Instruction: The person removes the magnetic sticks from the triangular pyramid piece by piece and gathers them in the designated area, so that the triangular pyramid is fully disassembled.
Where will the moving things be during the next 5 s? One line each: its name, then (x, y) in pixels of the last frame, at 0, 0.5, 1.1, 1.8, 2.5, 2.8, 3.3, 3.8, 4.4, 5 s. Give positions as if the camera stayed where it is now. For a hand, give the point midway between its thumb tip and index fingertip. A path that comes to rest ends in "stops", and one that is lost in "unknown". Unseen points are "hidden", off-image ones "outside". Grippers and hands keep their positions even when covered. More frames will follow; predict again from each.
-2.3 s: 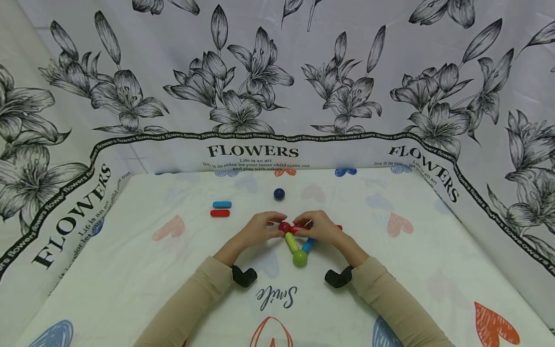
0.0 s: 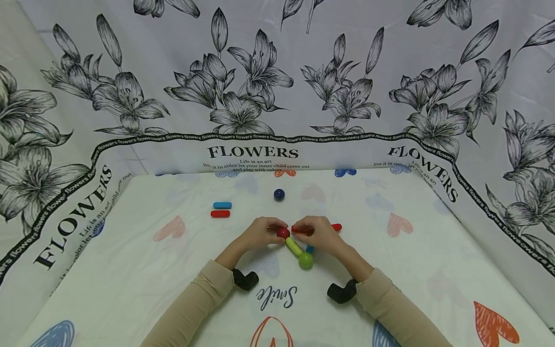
red magnetic ball: (283, 233) (283, 233) (282, 233) (276, 228) (269, 212) (266, 206) (265, 199) (265, 195) stops
left hand: (280, 235) (280, 236) (280, 236) (274, 230) (265, 212) (261, 206) (260, 198) (259, 194) stops
right hand: (287, 234) (281, 244) (280, 246) (281, 248) (283, 248) (285, 248) (290, 247) (295, 245) (298, 243) (303, 240)

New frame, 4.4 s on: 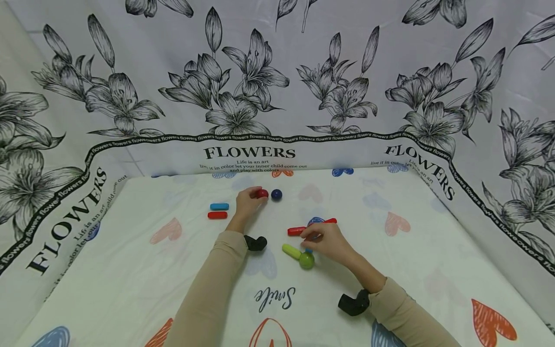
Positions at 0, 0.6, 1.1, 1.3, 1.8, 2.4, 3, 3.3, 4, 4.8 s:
left hand: (258, 193) (258, 192) (253, 192) (255, 195) (261, 208) (278, 239) (291, 252) (292, 254) (291, 257) (287, 261)
right hand: (296, 244) (301, 240) (305, 239) (305, 240) (303, 246) (300, 258) (298, 265) (299, 265) (299, 265) (295, 268)

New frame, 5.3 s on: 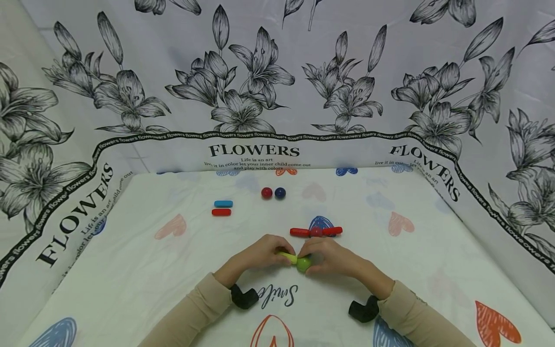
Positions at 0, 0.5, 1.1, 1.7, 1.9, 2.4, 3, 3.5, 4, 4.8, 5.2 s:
lime green magnetic stick: (289, 257) (274, 252) (255, 240) (240, 233) (235, 231) (225, 226) (221, 223) stops
lime green magnetic ball: (304, 264) (306, 265) (302, 262) (298, 256) (297, 255) (296, 255) (297, 255) (297, 256) (297, 255) (293, 255) (293, 256)
red magnetic stick: (332, 231) (335, 232) (336, 235) (340, 239) (339, 239) (339, 237) (340, 238) (343, 238) (344, 238) hidden hidden
left hand: (287, 261) (273, 254) (252, 243) (236, 235) (232, 232) (221, 227) (217, 224) (215, 221) (214, 221) (227, 226) (241, 235)
right hand: (295, 270) (298, 270) (294, 267) (289, 260) (288, 259) (287, 259) (290, 258) (299, 252) (298, 252) (295, 254) (294, 255)

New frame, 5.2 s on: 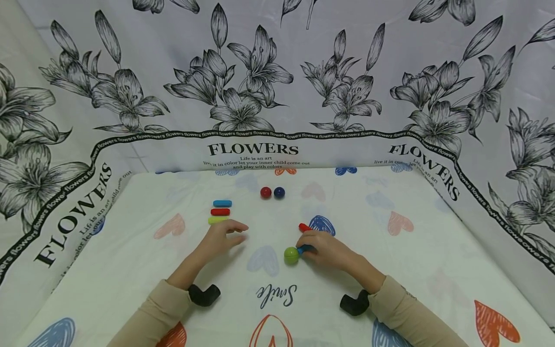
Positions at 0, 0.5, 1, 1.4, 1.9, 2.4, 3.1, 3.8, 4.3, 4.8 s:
lime green magnetic ball: (291, 255) (289, 256) (287, 256) (286, 257) (285, 255) (285, 254) (283, 257) (273, 257) (265, 241) (259, 227)
red magnetic stick: (304, 227) (302, 228) (300, 228) (300, 229) (299, 229) (298, 230) (297, 232) (296, 233) (297, 235) (296, 238)
blue magnetic stick: (304, 249) (302, 249) (301, 249) (300, 249) (300, 250) (299, 249) (299, 252) (299, 252) (299, 260) (300, 263)
left hand: (239, 235) (254, 247) (272, 256) (281, 259) (283, 257) (284, 258) (283, 261) (273, 262) (265, 245) (257, 229)
right hand: (293, 254) (292, 255) (289, 255) (289, 256) (287, 256) (287, 256) (286, 259) (288, 259) (288, 267) (289, 272)

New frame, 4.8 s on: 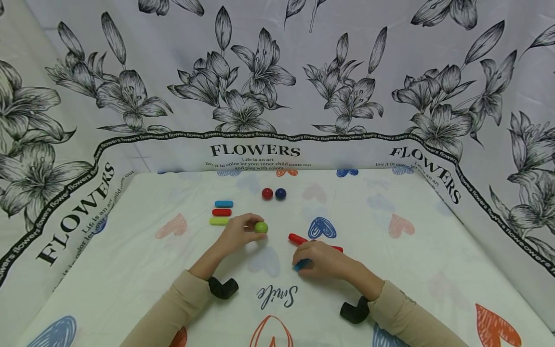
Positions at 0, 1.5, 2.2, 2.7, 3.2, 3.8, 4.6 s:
lime green magnetic ball: (261, 227) (253, 198) stops
red magnetic stick: (337, 249) (326, 247) (325, 245) (324, 245) (325, 245) (323, 246) (319, 248)
left hand: (259, 230) (249, 198) (248, 192) (248, 191) (250, 192) (249, 191) (247, 200)
right hand: (290, 273) (304, 246) (305, 245) (305, 248) (306, 250) (304, 250) (299, 250)

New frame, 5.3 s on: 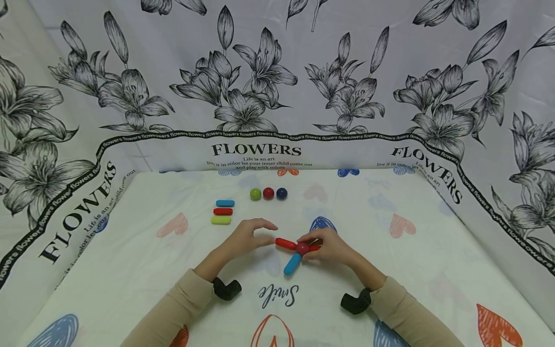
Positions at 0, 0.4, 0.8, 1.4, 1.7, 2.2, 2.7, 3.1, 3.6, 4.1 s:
red magnetic stick: (286, 244) (282, 247) (279, 248) (279, 249) (280, 250) (280, 249) (267, 245) (258, 239) (245, 236) (232, 233)
left hand: (269, 236) (276, 249) (277, 252) (277, 253) (277, 253) (277, 254) (265, 249) (256, 244) (243, 240) (230, 237)

